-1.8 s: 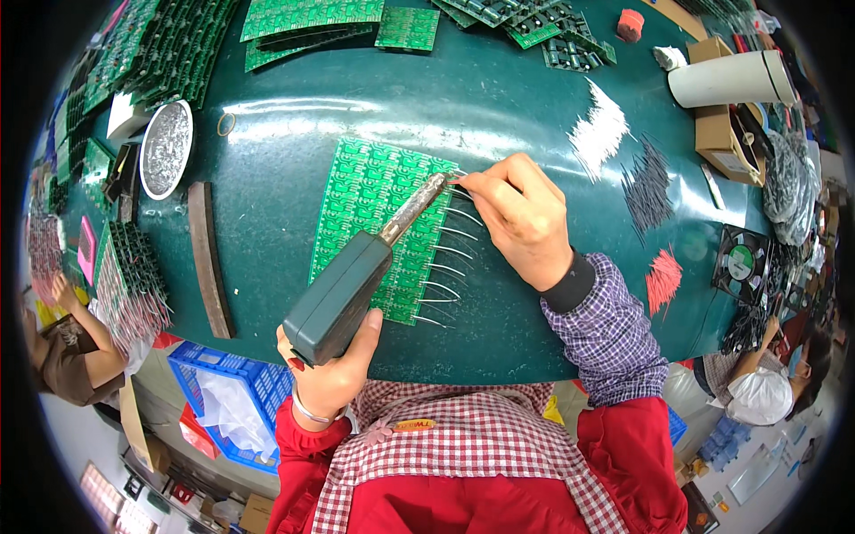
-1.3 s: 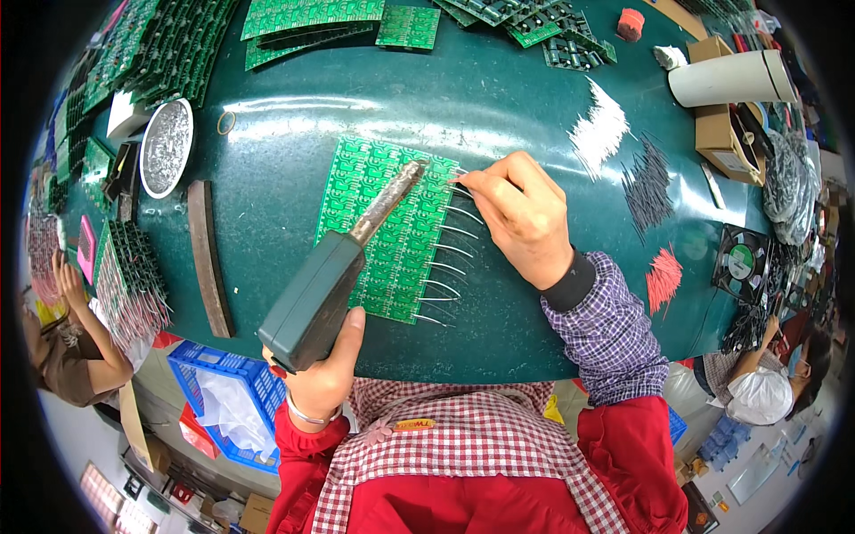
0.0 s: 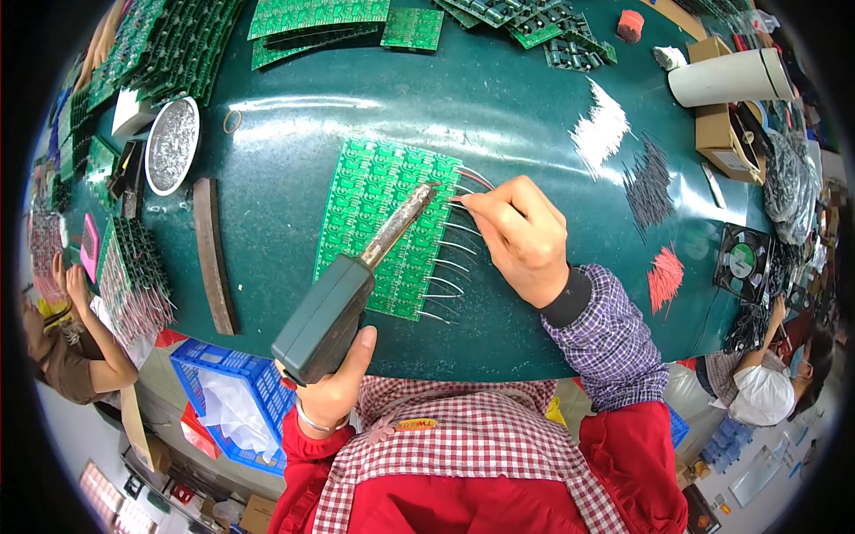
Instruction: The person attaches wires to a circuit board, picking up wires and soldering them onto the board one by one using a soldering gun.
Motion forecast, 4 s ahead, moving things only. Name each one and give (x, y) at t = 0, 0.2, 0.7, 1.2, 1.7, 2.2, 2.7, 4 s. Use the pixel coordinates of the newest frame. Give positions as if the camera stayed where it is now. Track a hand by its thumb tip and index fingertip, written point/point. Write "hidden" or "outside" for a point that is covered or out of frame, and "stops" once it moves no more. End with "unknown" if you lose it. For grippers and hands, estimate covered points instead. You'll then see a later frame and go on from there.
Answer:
soldering gun: (339, 296) (344, 299) (352, 295) (355, 295) (357, 296) (335, 301) (113, 329) (344, 311)
left hand: (361, 334)/(340, 300) (367, 335)/(347, 302) (376, 332)/(357, 311) (374, 332)/(359, 313) (375, 332)/(361, 312) (363, 331)/(345, 314) (166, 297)/(148, 290) (367, 348)/(347, 319)

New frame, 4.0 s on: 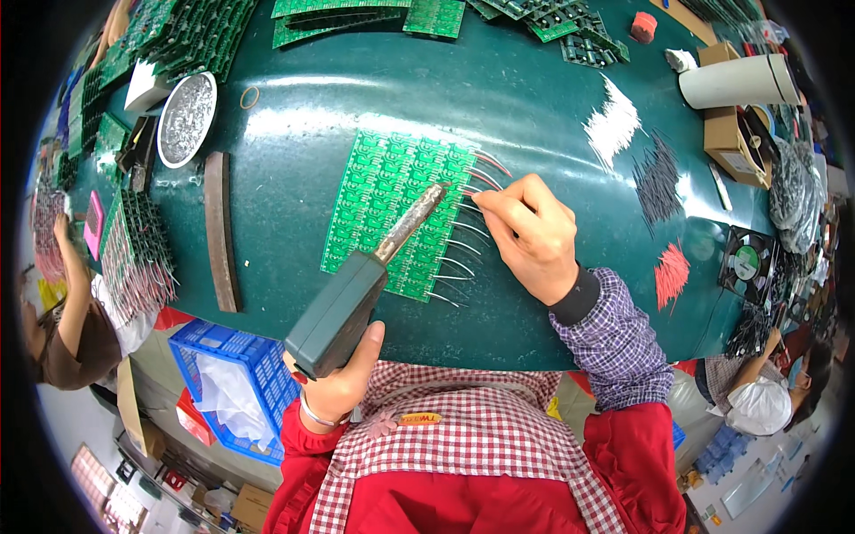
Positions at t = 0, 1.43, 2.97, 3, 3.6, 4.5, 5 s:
soldering gun: (351, 291) (357, 295) (362, 309) (362, 309) (353, 313) (305, 292) (290, 285)
left hand: (373, 331)/(354, 299) (379, 332)/(364, 312) (378, 340)/(366, 322) (378, 340)/(366, 322) (376, 345)/(360, 325) (341, 323)/(317, 290) (325, 306)/(311, 283)
right hand: (487, 207)/(485, 199) (484, 206)/(482, 198) (482, 218)/(482, 214) (482, 218)/(483, 214) (481, 216)/(483, 215) (673, 272)/(678, 271) (662, 268)/(668, 268)

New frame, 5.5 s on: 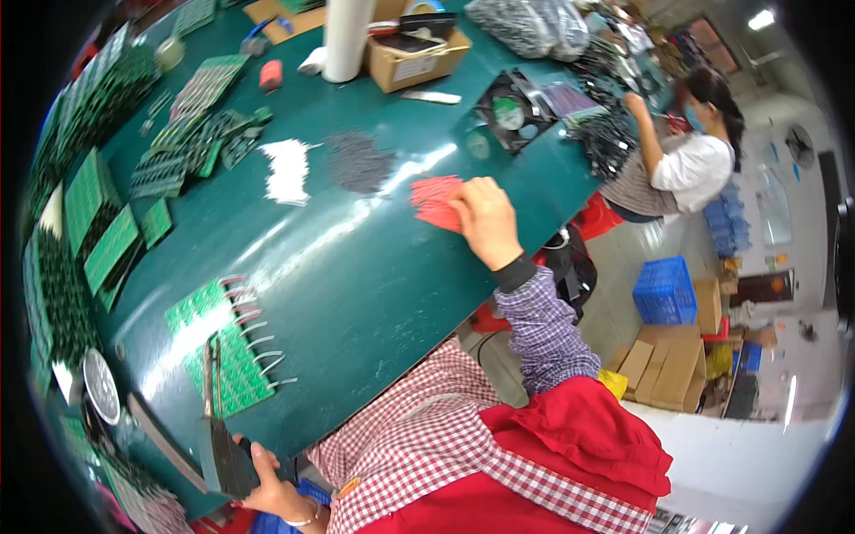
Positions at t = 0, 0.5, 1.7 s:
soldering gun: (224, 449) (249, 454) (266, 440)
small bunch of red wires: (448, 202) (259, 316) (261, 334)
left hand: (250, 443)/(235, 436) (281, 458)/(252, 447) (292, 450)/(275, 444)
right hand: (455, 202)/(460, 201) (284, 307)/(273, 308) (279, 329)/(267, 329)

